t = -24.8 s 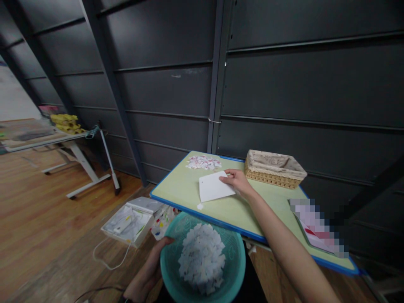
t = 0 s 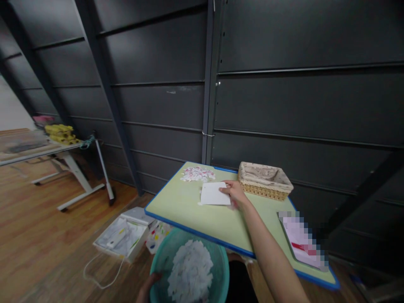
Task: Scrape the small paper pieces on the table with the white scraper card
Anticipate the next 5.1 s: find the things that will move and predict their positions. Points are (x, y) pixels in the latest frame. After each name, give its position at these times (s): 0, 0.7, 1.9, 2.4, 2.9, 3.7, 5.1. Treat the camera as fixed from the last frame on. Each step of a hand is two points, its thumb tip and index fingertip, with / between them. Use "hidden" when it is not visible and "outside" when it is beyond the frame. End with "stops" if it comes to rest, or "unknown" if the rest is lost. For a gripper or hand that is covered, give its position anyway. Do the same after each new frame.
white scraper card: (215, 194) (214, 195) (203, 207) (216, 187) (218, 188) (221, 189) (214, 192)
teal plastic basin of paper scraps: (190, 270) (182, 273) (181, 273) (182, 273) (182, 274) (181, 273) hidden
left hand: (159, 269)/(160, 263) (159, 270)/(162, 263) (155, 267)/(154, 269) (156, 266)/(155, 269) (156, 266)/(158, 263) (155, 268)/(158, 264) unknown
right hand: (220, 191)/(219, 188) (219, 192)/(218, 186) (210, 202)/(207, 196) (223, 184)/(223, 180) (226, 185)/(225, 183) (228, 185)/(227, 185) (221, 188)/(219, 186)

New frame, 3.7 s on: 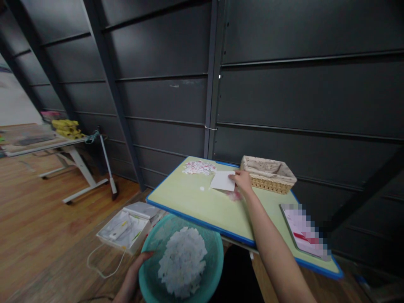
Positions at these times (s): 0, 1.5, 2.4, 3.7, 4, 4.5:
white scraper card: (223, 181) (215, 184) (217, 185) (217, 183) (220, 181) (217, 185)
right hand: (230, 178)/(229, 178) (222, 180)/(220, 178) (224, 180)/(222, 178) (225, 179)/(224, 178) (228, 178)/(227, 177) (223, 181)/(221, 179)

